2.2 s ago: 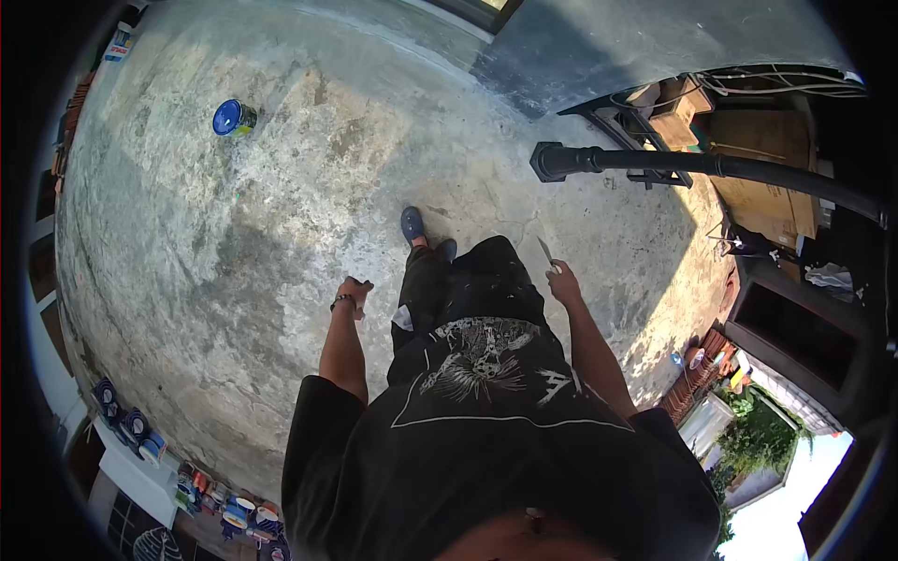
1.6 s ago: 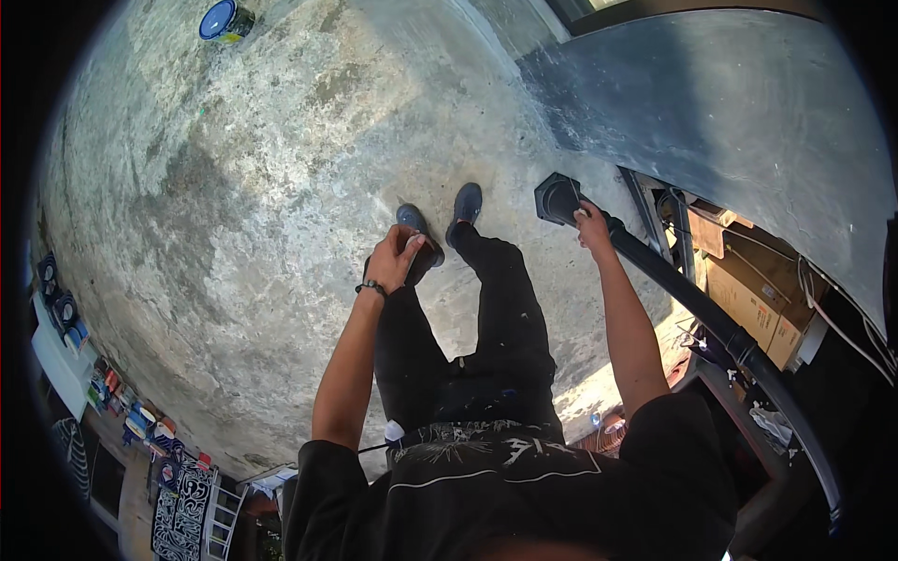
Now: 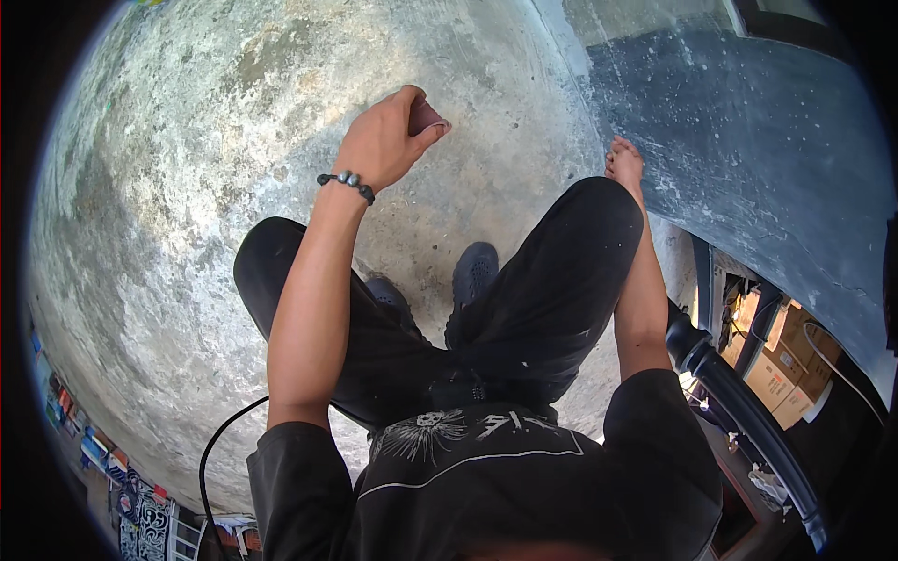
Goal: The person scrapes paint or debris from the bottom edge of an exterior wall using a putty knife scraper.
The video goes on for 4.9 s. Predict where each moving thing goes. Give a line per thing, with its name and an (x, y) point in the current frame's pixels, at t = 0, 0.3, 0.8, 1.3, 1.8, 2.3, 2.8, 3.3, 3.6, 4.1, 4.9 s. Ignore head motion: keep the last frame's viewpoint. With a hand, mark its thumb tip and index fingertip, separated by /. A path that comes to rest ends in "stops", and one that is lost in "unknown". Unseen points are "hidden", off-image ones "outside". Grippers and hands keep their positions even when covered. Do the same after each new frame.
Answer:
metal putty knife with pale handle: (612, 135) (605, 115) (598, 103) (594, 101) (590, 145) (593, 126) stops
folded reddish-brown sandpaper: (425, 119) (408, 129) (407, 132) (406, 134) (410, 140) (397, 155) (406, 158) (407, 163) stops
left hand: (440, 127)/(419, 103) (425, 137)/(403, 112) unknown
right hand: (611, 142)/(610, 135) (611, 122)/(610, 114) (601, 107)/(600, 99) (597, 102)/(594, 101) (589, 157)/(587, 152) (591, 134)/(595, 125) stops

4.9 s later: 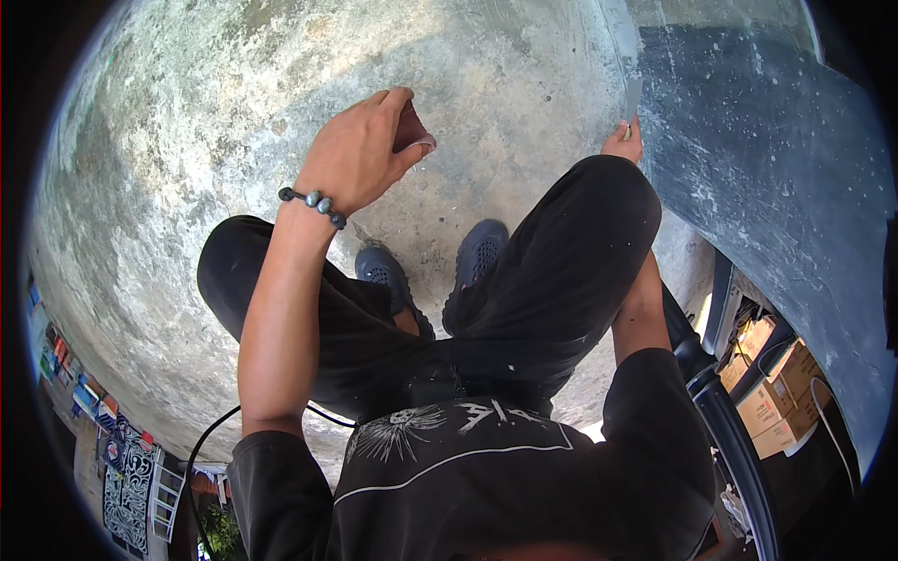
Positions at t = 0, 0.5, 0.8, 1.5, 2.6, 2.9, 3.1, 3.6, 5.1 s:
folded reddish-brown sandpaper: (411, 128) (414, 131) (415, 134) (415, 137) (427, 135) (425, 131) (443, 131) (439, 134) (431, 137)
left hand: (422, 141)/(405, 105) (426, 148)/(412, 100) (428, 148)/(413, 101) (424, 151)/(409, 105) (431, 152)/(417, 105) (434, 145)/(418, 99) (445, 144)/(430, 104) (437, 147)/(420, 110) (434, 150)/(417, 109)
right hand: (623, 122)/(634, 114) (622, 121)/(633, 112) (623, 121)/(634, 113) (621, 119)/(633, 112) (623, 118)/(635, 109) (627, 127)/(632, 115) (644, 118)/(645, 111) (642, 104)/(643, 96) (629, 101)/(637, 95)

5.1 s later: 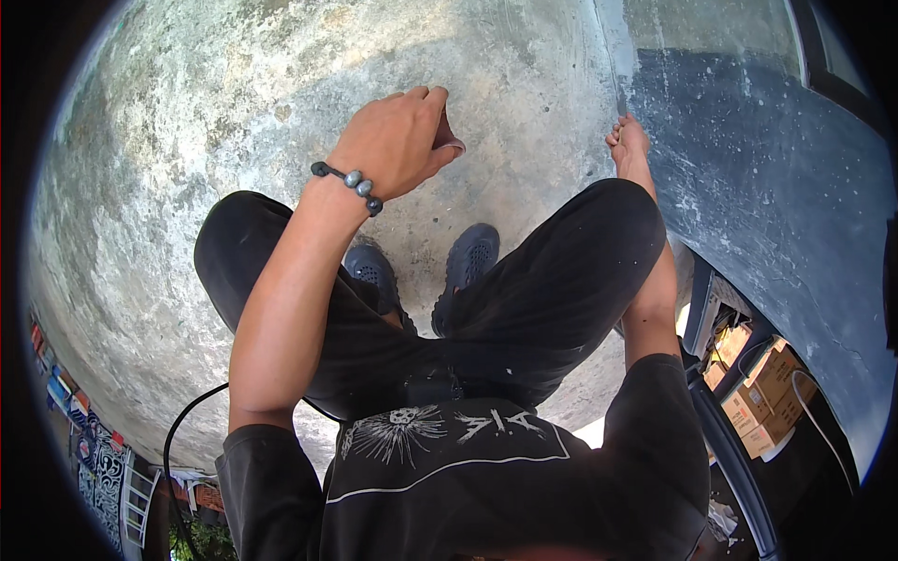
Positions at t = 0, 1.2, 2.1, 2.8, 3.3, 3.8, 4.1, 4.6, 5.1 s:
folded reddish-brown sandpaper: (448, 132) (449, 134) (454, 136) (464, 140) (458, 142) (455, 145) (456, 144) (459, 147) (459, 139)
left hand: (450, 144)/(436, 104) (453, 146)/(443, 104) (457, 148)/(446, 107) (466, 154)/(456, 109) (460, 155)/(448, 116) (454, 154)/(441, 117) (455, 153)/(440, 115) (458, 156)/(444, 120) (462, 151)/(449, 116)

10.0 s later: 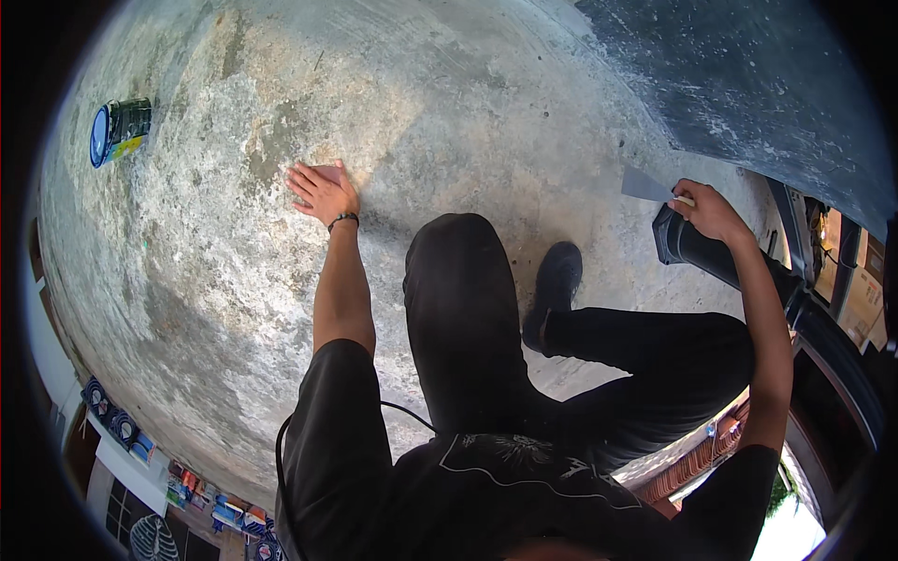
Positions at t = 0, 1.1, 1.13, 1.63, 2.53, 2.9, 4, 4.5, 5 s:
metal putty knife with pale handle: (661, 191) (688, 189) (686, 190) (696, 178) (708, 175) (689, 191) (714, 238) (719, 265) (632, 175)
folded reddish-brown sandpaper: (326, 175) (339, 236) (337, 236) (324, 227) (315, 213) (313, 214) (307, 202) (302, 172) (325, 147)
left hand: (341, 161)/(297, 164) (351, 224)/(310, 224) (351, 224)/(310, 224) (340, 211)/(303, 219) (323, 195)/(289, 210) (323, 197)/(287, 213) (319, 176)/(288, 190) (310, 163)/(275, 173) (339, 133)/(302, 144)
right hand: (672, 207)/(677, 203) (701, 205)/(699, 195) (701, 206)/(698, 196) (711, 203)/(710, 189) (724, 201)/(717, 184) (708, 207)/(695, 189) (728, 267)/(730, 250) (728, 288)/(735, 270) (634, 195)/(636, 185)

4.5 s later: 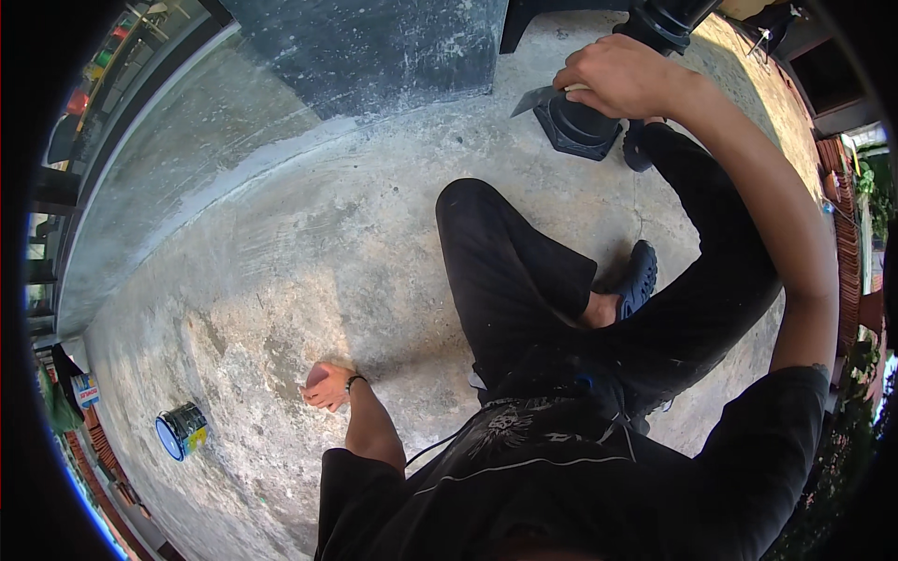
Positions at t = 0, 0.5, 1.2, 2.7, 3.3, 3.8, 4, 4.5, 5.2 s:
metal putty knife with pale handle: (547, 97) (488, 144) (477, 76) (490, 95) (477, 97) (464, 101) stops
folded reddish-brown sandpaper: (317, 376) (315, 348) stops
left hand: (317, 366)/(300, 390) (315, 332)/(300, 358) stops
right hand: (578, 93)/(564, 79) (503, 151)/(500, 145) (493, 74)/(492, 69) (500, 96)/(499, 93) (489, 97)/(492, 94) (471, 102)/(477, 99) stops

